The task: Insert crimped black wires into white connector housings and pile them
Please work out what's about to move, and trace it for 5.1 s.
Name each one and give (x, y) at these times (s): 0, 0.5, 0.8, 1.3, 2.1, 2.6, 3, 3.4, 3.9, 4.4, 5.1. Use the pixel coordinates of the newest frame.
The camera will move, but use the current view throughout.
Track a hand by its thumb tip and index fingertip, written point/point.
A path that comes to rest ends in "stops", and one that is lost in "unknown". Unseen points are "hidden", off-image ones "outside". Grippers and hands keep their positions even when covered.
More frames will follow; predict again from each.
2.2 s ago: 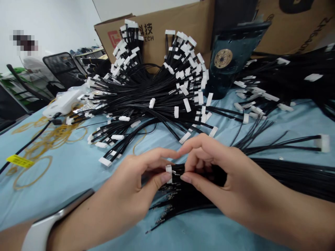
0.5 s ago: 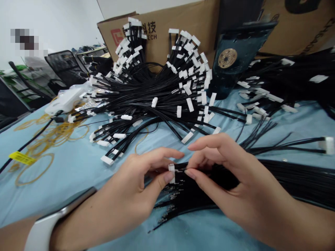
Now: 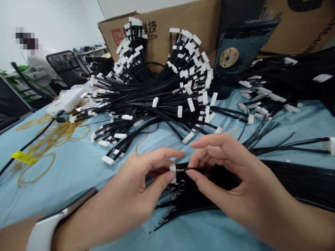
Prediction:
black wire harness with white connectors: (253, 152) (253, 152) (254, 151) (252, 152) (254, 152) (254, 153) (255, 153) (253, 152) (260, 150) (253, 152) (266, 152)
left hand: (175, 171)/(189, 161) (174, 169)/(187, 158) (175, 170)/(188, 160) (175, 170)/(189, 160) (178, 171)/(190, 159) (179, 171)/(191, 171) (178, 172)/(191, 165) (177, 173)/(191, 171) (182, 172)/(190, 164) (179, 172)/(189, 164) (180, 174)/(193, 167)
right hand: (194, 167)/(190, 154) (196, 163)/(191, 152) (197, 167)/(195, 157) (195, 164)/(192, 152) (195, 168)/(190, 158) (198, 170)/(196, 160) (193, 166)/(195, 153) (195, 167)/(196, 158) (198, 163)/(200, 163) (198, 168)/(197, 169) (201, 171)/(205, 160)

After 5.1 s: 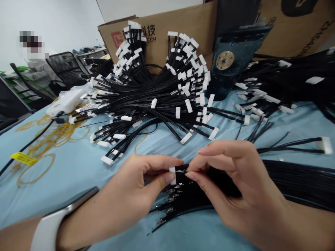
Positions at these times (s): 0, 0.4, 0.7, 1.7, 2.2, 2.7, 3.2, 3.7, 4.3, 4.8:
black wire harness with white connectors: (258, 151) (254, 153) (252, 154) (244, 154) (245, 154) (245, 152) (238, 151) (243, 153) (245, 154) (247, 153)
crimped black wire: (184, 172) (183, 172) (183, 172) (178, 167) (183, 170) (182, 168) hidden hidden hidden hidden
crimped black wire: hidden hidden hidden hidden hidden hidden (185, 190) (186, 172) (183, 174) (181, 174)
left hand: (178, 174)/(190, 167) (180, 174)/(190, 169) (184, 176)/(197, 173) (179, 169)/(183, 164) (181, 168)/(186, 160) (182, 169)/(191, 170) (177, 163)/(181, 159) (178, 168)/(181, 162) (182, 170)/(188, 168) (179, 172)/(185, 168)
right hand: (198, 170)/(200, 160) (195, 168)/(194, 162) (192, 170)/(191, 171) (192, 172)/(178, 171) (194, 169)/(181, 158) (193, 170)/(180, 177) (196, 178)/(189, 193) (198, 171)/(190, 181) (194, 170)/(185, 182) (189, 171)/(185, 180)

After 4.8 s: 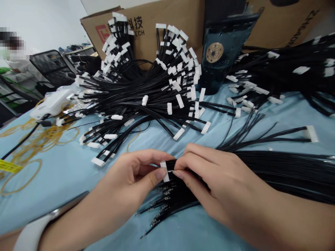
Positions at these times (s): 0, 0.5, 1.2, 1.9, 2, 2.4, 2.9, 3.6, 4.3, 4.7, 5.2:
crimped black wire: (173, 171) (175, 174) (175, 171) (176, 176) (176, 176) (177, 176) (178, 174) (174, 171) hidden hidden hidden
right hand: (181, 167)/(177, 177) (183, 167)/(183, 187) (176, 168)/(178, 174) (181, 171)/(177, 171) (181, 170)/(177, 168) (183, 173)/(177, 170) (184, 173)/(179, 169) (185, 167)/(181, 171) (195, 181)/(179, 191) (192, 183)/(186, 194) (198, 182)/(189, 197)

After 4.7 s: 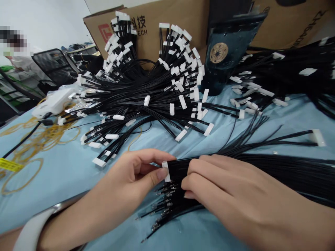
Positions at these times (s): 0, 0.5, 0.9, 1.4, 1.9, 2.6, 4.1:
black wire harness with white connectors: (238, 149) (242, 149) (241, 147) (243, 146) (243, 148) (242, 148) (240, 137)
crimped black wire: hidden (182, 194) (180, 178) (178, 174) (177, 176) (177, 180) hidden
left hand: (174, 169)/(180, 164) (174, 166)/(180, 162) (173, 169)/(178, 163) (174, 167)/(180, 161) (173, 167)/(181, 162) (173, 168)/(179, 164) (163, 146)/(166, 138)
right hand: (195, 186)/(189, 197) (201, 185)/(191, 200) (192, 175)/(188, 190) (190, 170)/(182, 184) (185, 173)/(185, 188) (183, 177)/(176, 171) (214, 144)/(211, 150)

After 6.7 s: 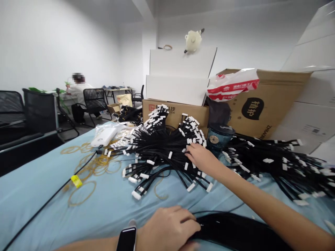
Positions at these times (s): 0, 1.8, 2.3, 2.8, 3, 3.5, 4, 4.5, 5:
black wire harness with white connectors: hidden hidden (233, 204) (233, 201) (227, 202) (224, 199) (222, 192) (219, 190) (220, 188)
crimped black wire: hidden hidden hidden hidden hidden (192, 221) (190, 198) (188, 199) (186, 197)

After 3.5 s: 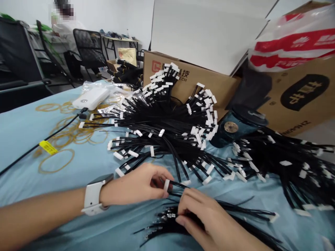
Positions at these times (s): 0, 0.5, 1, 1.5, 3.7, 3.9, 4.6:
black wire harness with white connectors: (221, 204) (221, 194) (217, 191) (219, 190) (226, 204) (229, 207) (230, 209)
crimped black wire: (175, 217) (179, 189) (176, 190) (174, 186) (171, 218) (177, 198) (177, 197)
left hand: (171, 193)/(176, 185) (170, 188)/(174, 182) (169, 187)/(174, 189) (171, 184)/(173, 180) (169, 204)/(176, 205) (173, 194)/(173, 196) (182, 199)/(171, 193)
right hand: (180, 208)/(181, 220) (183, 186)/(179, 194) (183, 189)/(177, 198) (176, 186)/(174, 199) (178, 219)/(173, 233) (182, 198)/(175, 209) (178, 197)/(181, 212)

